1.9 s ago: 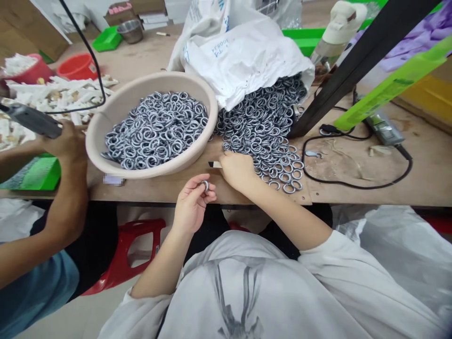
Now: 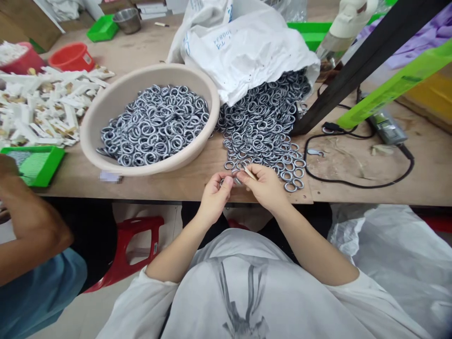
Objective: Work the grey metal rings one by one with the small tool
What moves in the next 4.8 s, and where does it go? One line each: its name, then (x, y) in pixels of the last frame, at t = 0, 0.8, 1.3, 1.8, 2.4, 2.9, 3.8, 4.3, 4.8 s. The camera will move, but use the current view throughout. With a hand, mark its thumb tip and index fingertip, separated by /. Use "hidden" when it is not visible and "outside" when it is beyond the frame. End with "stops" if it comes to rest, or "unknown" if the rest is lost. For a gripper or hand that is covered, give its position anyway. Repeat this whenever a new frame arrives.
small knife with cream handle: (249, 173) (249, 188) (250, 185) (251, 181) (251, 180) (246, 192) (239, 169) (236, 162) (246, 182)
grey metal ring: hidden (233, 199) (234, 200) hidden hidden hidden (208, 200) (204, 198) (230, 204)
grey metal ring: (237, 178) (236, 189) (235, 189) hidden hidden (237, 180) (214, 190) (209, 190) hidden
grey metal ring: hidden (253, 174) (252, 174) (247, 184) (240, 198) (234, 191) (208, 195) (204, 193) hidden
grey metal ring: (229, 166) (229, 166) (229, 166) (229, 166) (229, 166) (229, 166) (229, 166) (227, 167) (235, 186)
left hand: (233, 176)/(232, 179) (235, 178)/(234, 193) (237, 184)/(235, 198) (235, 185)/(235, 192) (241, 184)/(242, 199) (241, 179)/(231, 195) (219, 187)/(216, 201) (210, 184)/(217, 179) (240, 180)/(234, 194)
right hand: (236, 172)/(240, 180) (243, 189)/(250, 198) (248, 174)/(251, 185) (236, 187)/(253, 196) (240, 185)/(242, 181) (238, 194)/(250, 201) (229, 172)/(242, 182) (229, 163)/(230, 168) (234, 182)/(236, 178)

